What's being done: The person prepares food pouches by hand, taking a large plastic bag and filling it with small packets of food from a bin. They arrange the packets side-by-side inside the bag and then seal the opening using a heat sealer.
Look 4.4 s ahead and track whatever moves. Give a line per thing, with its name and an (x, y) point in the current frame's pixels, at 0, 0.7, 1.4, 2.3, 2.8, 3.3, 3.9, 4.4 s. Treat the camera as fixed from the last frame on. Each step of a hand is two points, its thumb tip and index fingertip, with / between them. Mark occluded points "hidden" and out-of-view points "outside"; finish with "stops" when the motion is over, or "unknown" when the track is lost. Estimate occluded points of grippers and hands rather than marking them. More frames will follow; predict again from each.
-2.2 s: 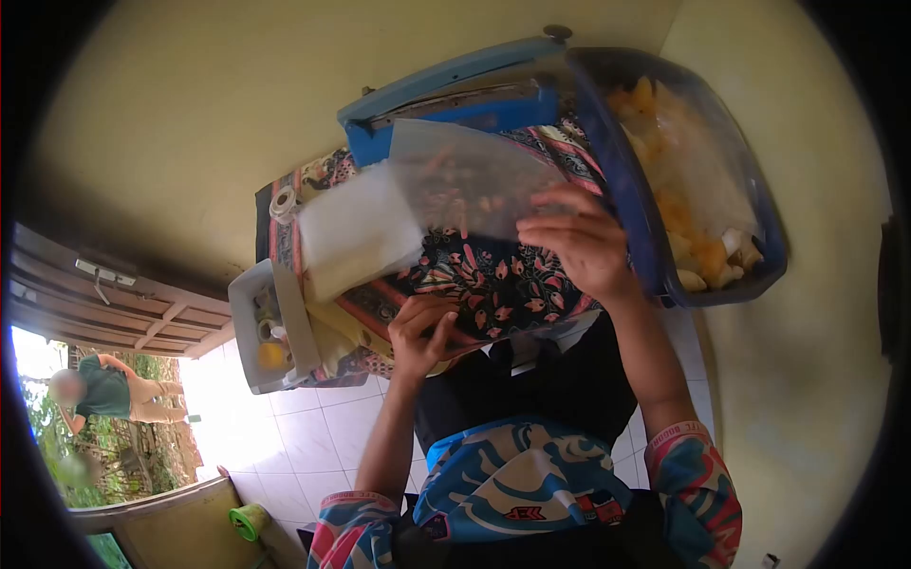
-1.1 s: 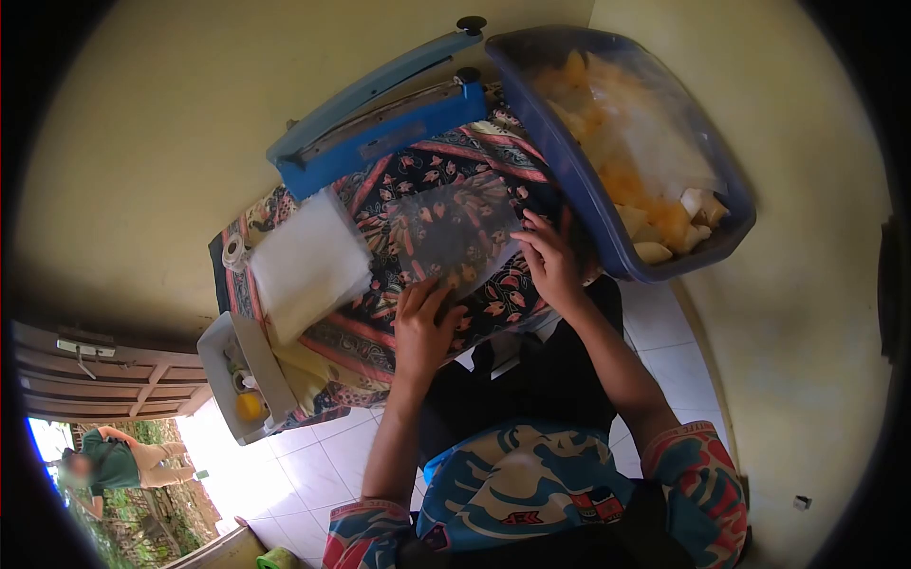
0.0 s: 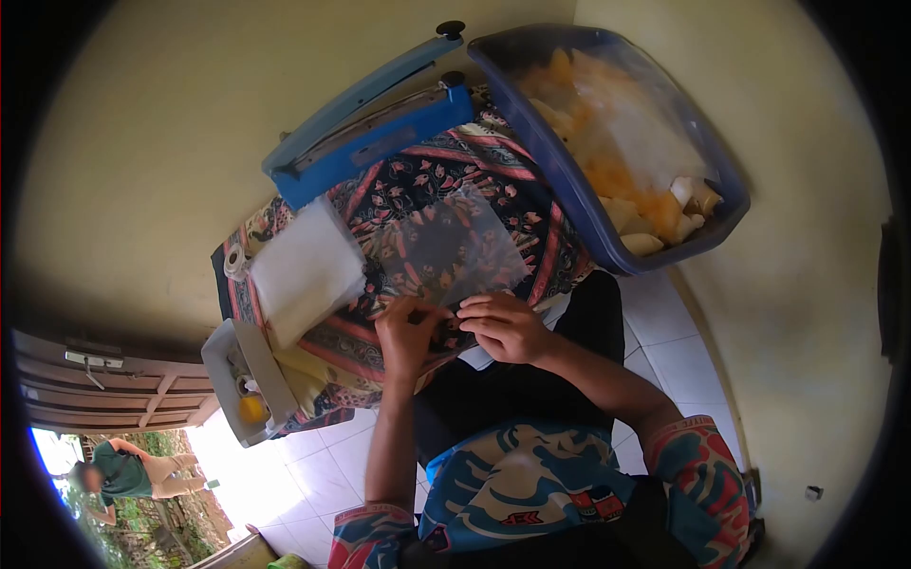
clear plastic bag: (641, 125) (641, 125) (641, 125) (662, 83) (615, 77) (613, 80) (649, 58) (682, 44)
left hand: (441, 311)/(433, 306) (420, 307)/(415, 307) (438, 297)/(443, 290) (441, 299)/(445, 293) (442, 300)/(446, 296) stops
right hand: (475, 328)/(467, 324) (434, 304)/(421, 278) (567, 375)/(538, 347) (683, 66)/(676, 52) (641, 92)/(628, 66) (650, 94)/(646, 87) (689, 32)/(691, 36) (708, 28)/(710, 23)

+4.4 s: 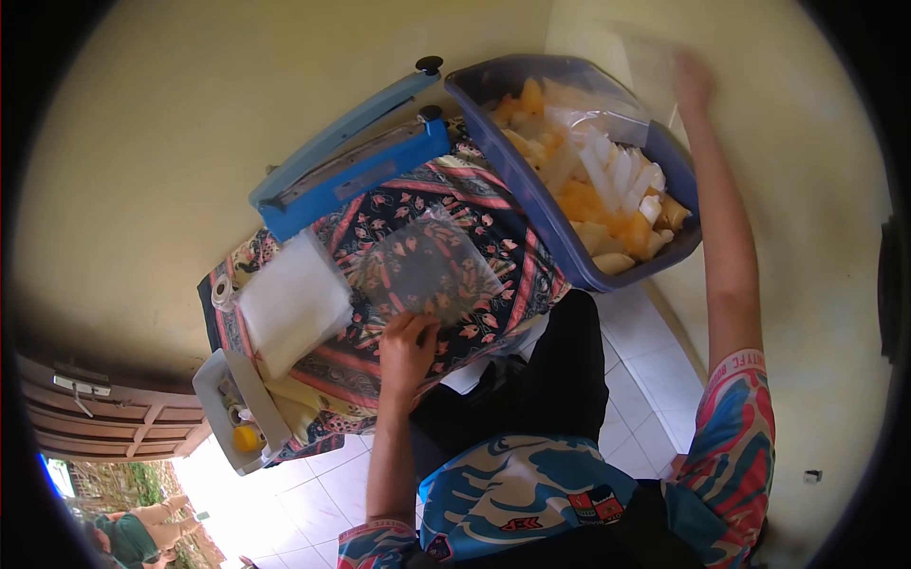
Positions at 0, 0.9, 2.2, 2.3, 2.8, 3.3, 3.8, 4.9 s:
clear plastic bag: (648, 68) (601, 110) (557, 71) (538, 90) (385, 332) (396, 296) (363, 305) (374, 302)
clear plastic bag: (595, 117) (588, 130) (547, 65) (526, 84) (370, 295) (373, 270) (328, 289) (347, 282)
left hand: (434, 327)/(432, 323) (434, 328)/(433, 323) (436, 326)/(429, 318) (427, 322)/(422, 317) (305, 330)/(355, 290) (406, 307)/(394, 277) (363, 320)/(357, 310) (373, 314)/(367, 309)
right hand: (674, 50)/(676, 46) (607, 167)/(605, 157) (609, 34)/(597, 24) (582, 37)/(566, 26) (430, 323)/(422, 319) (419, 314)/(409, 309) (553, 104)/(549, 79) (589, 105)/(591, 105)

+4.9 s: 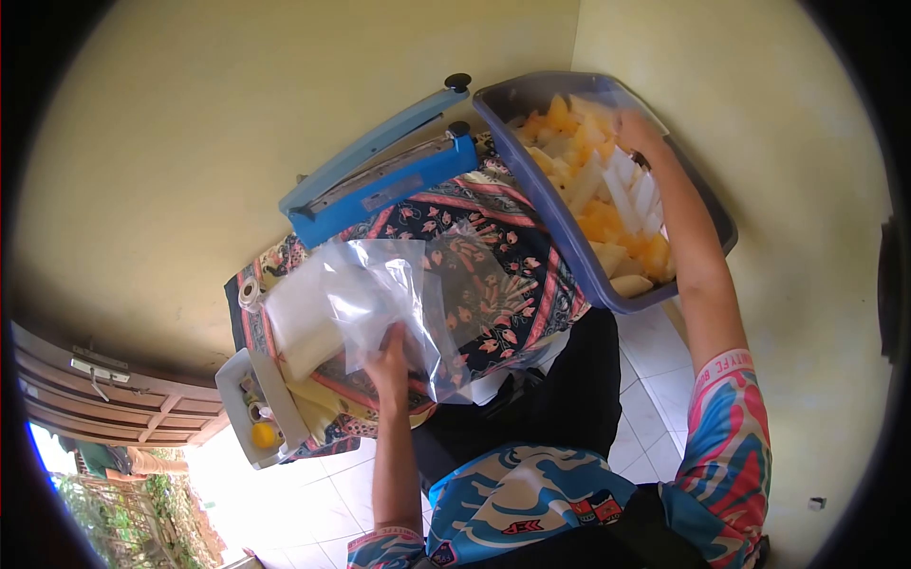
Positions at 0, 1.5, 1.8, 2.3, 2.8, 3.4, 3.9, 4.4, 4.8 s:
clear plastic bag: (399, 313) (401, 314) (402, 306) (419, 315) (423, 322) (434, 325) (431, 328) (437, 329) (438, 338)
clear plastic bag: (373, 292) (379, 293) (389, 287) (398, 287) (400, 259) (431, 160) (454, 199) (482, 197) (483, 209)
clear plastic bag: (612, 117) hidden hidden (395, 267) (391, 303) (398, 304) (398, 306) (410, 310) (407, 323)
left hand: (397, 325)/(391, 319) (397, 324)/(392, 318) (394, 320)/(391, 314) (379, 319)/(389, 313) (375, 320)/(394, 318) (384, 316)/(388, 314) (382, 319)/(377, 314) (387, 321)/(366, 310) (414, 313)/(373, 279)
right hand: (614, 124)/(616, 124) (700, 153)/(704, 166) (651, 87)/(650, 91) (431, 252)/(416, 217) (416, 238)/(419, 232) (460, 104)/(463, 115) (453, 127)/(460, 146) (469, 120)/(462, 131) (447, 147)/(438, 161)

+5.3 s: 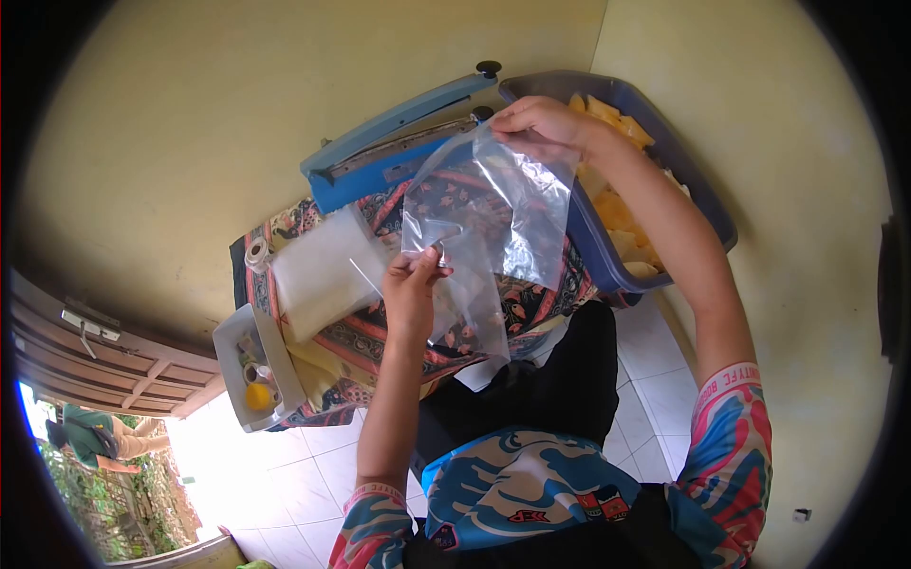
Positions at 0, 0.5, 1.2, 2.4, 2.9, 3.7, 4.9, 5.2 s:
clear plastic bag: (487, 211) (488, 214) (463, 243) (438, 255) (425, 191) (388, 229) (330, 264) (333, 265)
clear plastic bag: (424, 287) (424, 287) (424, 287) (358, 281) (329, 269) (320, 277) hidden hidden
left hand: (428, 249)/(434, 248) (428, 262)/(423, 269) (413, 288)/(360, 238) (276, 270)/(271, 252) (286, 255)/(261, 243) (334, 260)/(340, 259) (313, 256)/(292, 244) (324, 237)/(313, 229)
right hand: (488, 119)/(489, 135) (502, 152)/(513, 162) (455, 228)/(447, 227) (413, 239)/(392, 212) (431, 147)/(408, 140) (367, 184)/(345, 182) (477, 217)/(465, 207) (479, 221)/(468, 211)

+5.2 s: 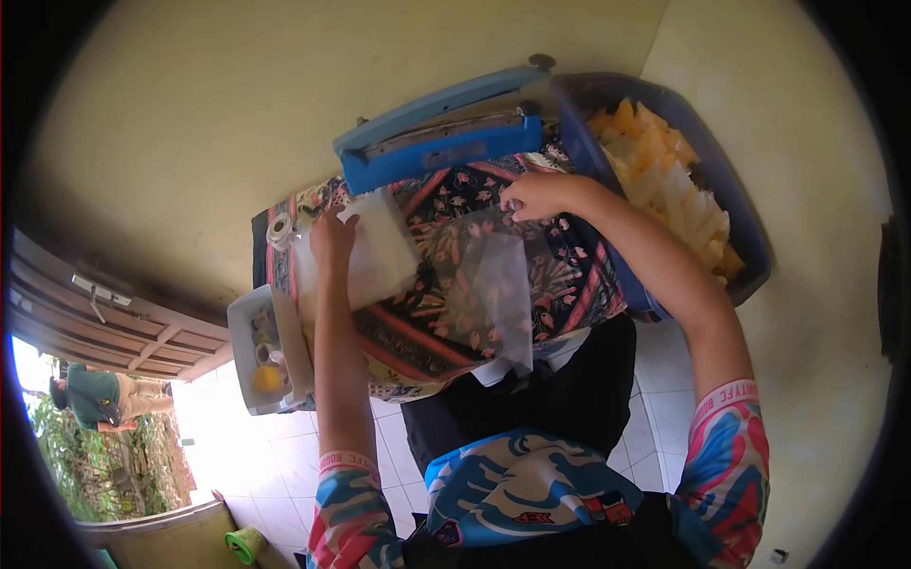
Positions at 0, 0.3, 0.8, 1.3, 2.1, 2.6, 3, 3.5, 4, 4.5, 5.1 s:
left hand: (352, 219)/(341, 209) (352, 216)/(345, 215) (335, 210)/(331, 213) (360, 217)/(356, 210) (338, 226)/(342, 202) (347, 221)/(348, 203) (352, 220)/(349, 198) (352, 219)/(349, 197) (349, 212)/(344, 195) (369, 217)/(366, 203) (370, 214)/(369, 211)
right hand: (517, 221)/(507, 209) (518, 218)/(507, 207) (520, 222)/(509, 209) (520, 221)/(510, 209) (519, 222)/(509, 212) (461, 207)/(450, 200) (385, 203)/(379, 188) (384, 205)/(390, 202) (414, 101)/(421, 106) (501, 36)/(505, 17) (469, 146)/(475, 142)

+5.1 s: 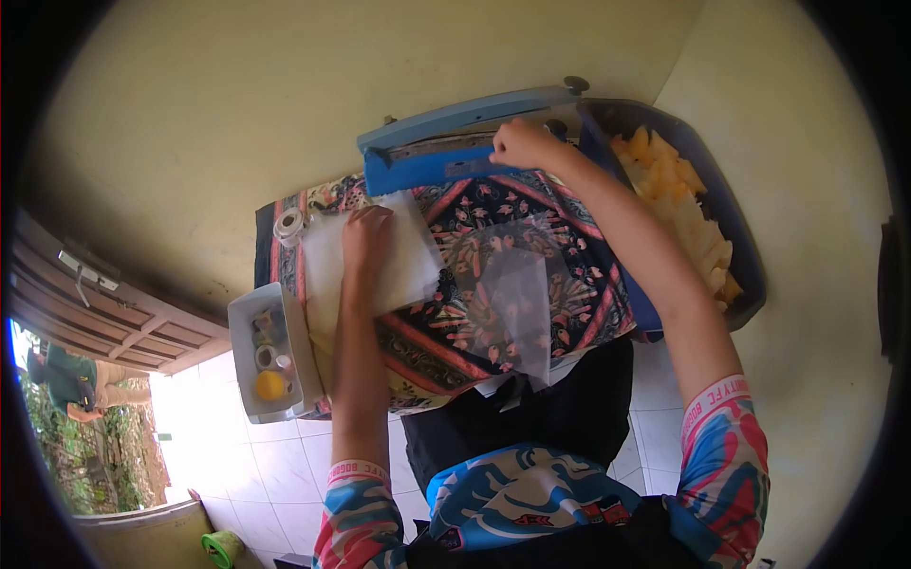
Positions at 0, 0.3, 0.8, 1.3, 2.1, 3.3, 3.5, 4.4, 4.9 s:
left hand: (389, 218)/(388, 214) (390, 219)/(387, 214) (389, 218)/(388, 213) (389, 217)/(387, 214) (389, 218)/(388, 214) (388, 217)/(388, 214) (388, 217)/(388, 215) (389, 215)/(387, 209) (424, 282)/(412, 245)
right hand: (498, 158)/(504, 155) (486, 182)/(494, 176) (458, 192)/(474, 185) (440, 94)/(438, 100) (511, 121)/(521, 123) (474, 80)/(474, 93) outside (523, 57)/(520, 56) (577, 168)/(576, 162)

